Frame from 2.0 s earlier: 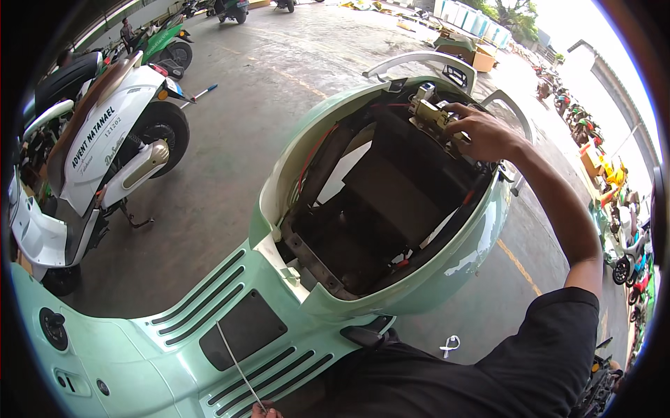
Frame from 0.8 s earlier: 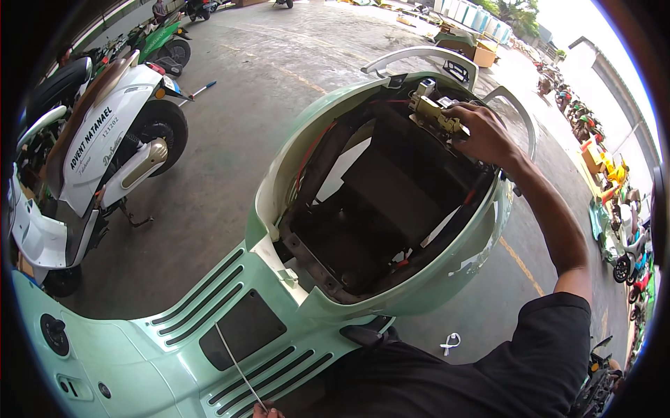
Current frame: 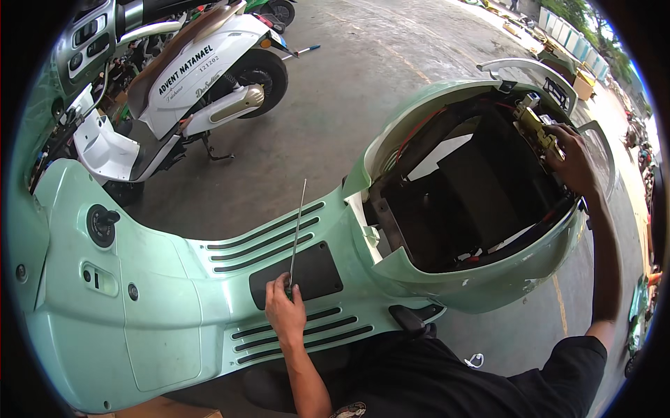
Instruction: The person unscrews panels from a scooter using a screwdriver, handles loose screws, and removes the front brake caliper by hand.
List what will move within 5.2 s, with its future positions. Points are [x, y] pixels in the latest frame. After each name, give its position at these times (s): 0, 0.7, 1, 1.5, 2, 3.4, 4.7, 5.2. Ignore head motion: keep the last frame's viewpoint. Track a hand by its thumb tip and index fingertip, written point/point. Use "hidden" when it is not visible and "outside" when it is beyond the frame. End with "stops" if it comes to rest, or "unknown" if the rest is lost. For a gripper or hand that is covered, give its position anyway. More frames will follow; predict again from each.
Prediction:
left hand: [298, 287]/[289, 276] [294, 283]/[281, 273] [290, 282]/[276, 272] [293, 290]/[281, 278] [286, 282]/[273, 271] [506, 123]/[515, 85] [528, 149]/[525, 136] [531, 149]/[526, 138]
right hand: [554, 152]/[549, 128] [559, 145]/[554, 130] [557, 154]/[550, 142] [555, 161]/[552, 152] [547, 158]/[550, 148] [563, 166]/[561, 137] [557, 160]/[560, 137] [557, 159]/[557, 131]

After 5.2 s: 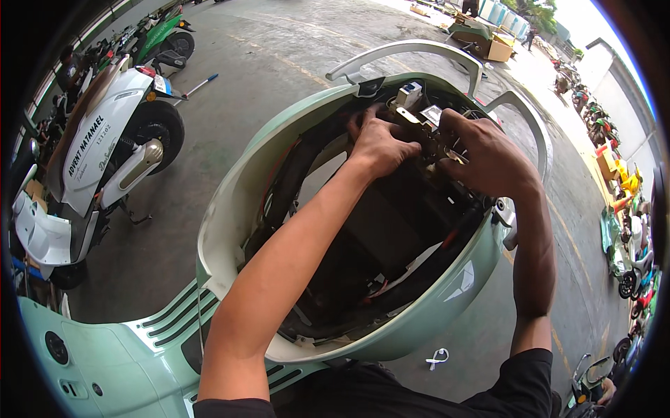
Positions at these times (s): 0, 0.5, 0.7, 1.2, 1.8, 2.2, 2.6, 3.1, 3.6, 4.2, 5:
left hand: [418, 152]/[412, 138] [421, 157]/[412, 138] [422, 157]/[414, 140] [426, 155]/[409, 136] [406, 142]/[395, 123] [416, 150]/[388, 92] [418, 151]/[391, 94] [424, 148]/[407, 107] [408, 141]/[403, 110] [409, 159]/[405, 136] [394, 178]/[385, 133]
right hand: [449, 162]/[444, 125] [449, 159]/[439, 131] [445, 158]/[429, 129] [444, 160]/[439, 133] [440, 161]/[438, 136] [445, 162]/[439, 134] [445, 163]/[438, 137] [448, 163]/[441, 127] [447, 157]/[440, 132] [447, 160]/[437, 134] [442, 153]/[425, 124]

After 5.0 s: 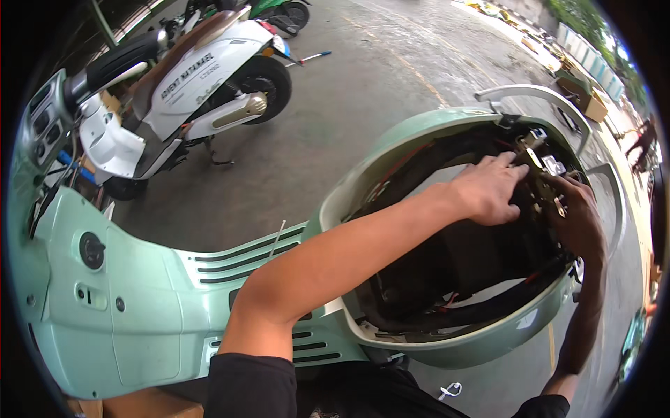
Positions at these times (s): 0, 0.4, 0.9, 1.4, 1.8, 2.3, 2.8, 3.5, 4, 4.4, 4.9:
long screwdriver with green and black handle: [273, 248] [273, 248] [273, 248] [273, 248] [273, 248] [273, 248] [273, 248] [273, 248] [273, 248] [262, 293] [280, 267]
black ignition key: [98, 249] [98, 249] [107, 231] [104, 230] [104, 238] [88, 258] [102, 241] [105, 232] [110, 233] [110, 233] hidden
left hand: [521, 215]/[522, 173] [127, 190]/[144, 176] [99, 218]/[119, 232] [99, 219]/[110, 243] [97, 226]/[109, 249] [216, 344]/[218, 343] [240, 361]/[228, 359] [238, 358]/[222, 355] [239, 363]/[228, 360] [243, 391]/[234, 389] outside
right hand: [558, 210]/[554, 178] [568, 223]/[571, 191] [570, 221]/[573, 189] [566, 216]/[570, 182] [566, 209]/[570, 180] [296, 408]/[293, 402] [111, 236]/[112, 226] [106, 219]/[121, 234] [112, 213]/[133, 244] [256, 310]/[253, 290] [277, 299]/[266, 289]

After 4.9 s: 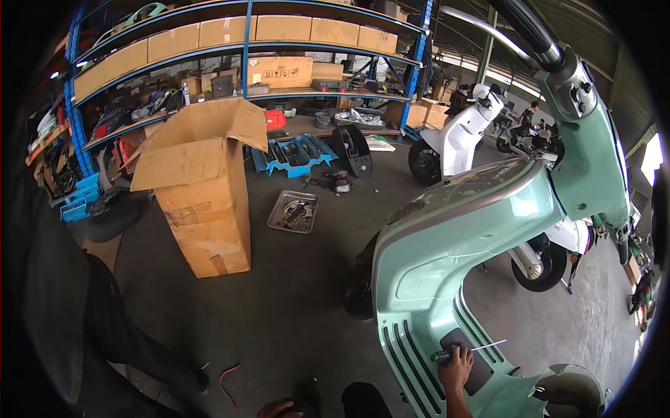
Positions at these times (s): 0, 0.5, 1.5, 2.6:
long screwdriver with green and black handle: [464, 351] [479, 341] [272, 234] [303, 199]
left hand: outside/[297, 410] outside [295, 228]/[278, 247] [305, 193]/[302, 203]
right hand: [444, 359]/[453, 349] [453, 355]/[460, 340] [551, 109]/[509, 123] [383, 119]/[384, 123]

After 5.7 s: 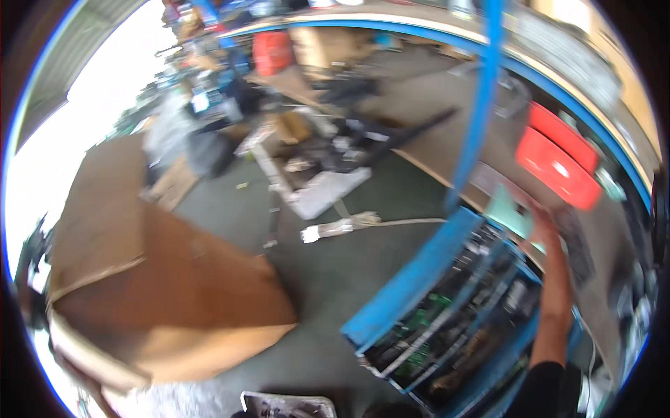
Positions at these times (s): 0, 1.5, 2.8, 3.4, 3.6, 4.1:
mint green scooter front cover panel: [513, 213] hidden hidden outside outside outside

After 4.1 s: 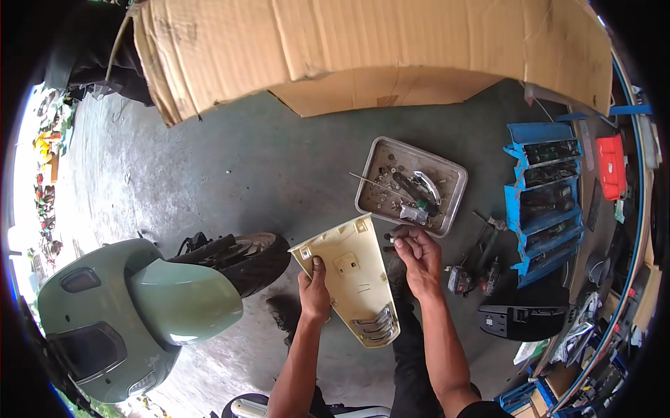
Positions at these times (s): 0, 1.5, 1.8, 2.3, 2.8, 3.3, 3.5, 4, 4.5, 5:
mint green scooter front cover panel: [351, 280] outside outside outside outside [88, 342] [81, 345] stops
small metal clip: [393, 239] outside outside outside hidden hidden hidden hidden hidden hidden
left hand: [314, 258]/[332, 258] [212, 405]/[234, 397] [212, 410]/[233, 401] outside/[230, 417] [178, 379]/[191, 369] [84, 372]/[79, 366] [84, 369]/[81, 362] [84, 365]/[80, 362] [84, 361]/[78, 362] [85, 360]/[77, 362]
right hand: [397, 240]/[395, 234] outside outside outside outside/[247, 402] [122, 362]/[82, 332] [117, 357]/[80, 332] [107, 359]/[74, 333] stops

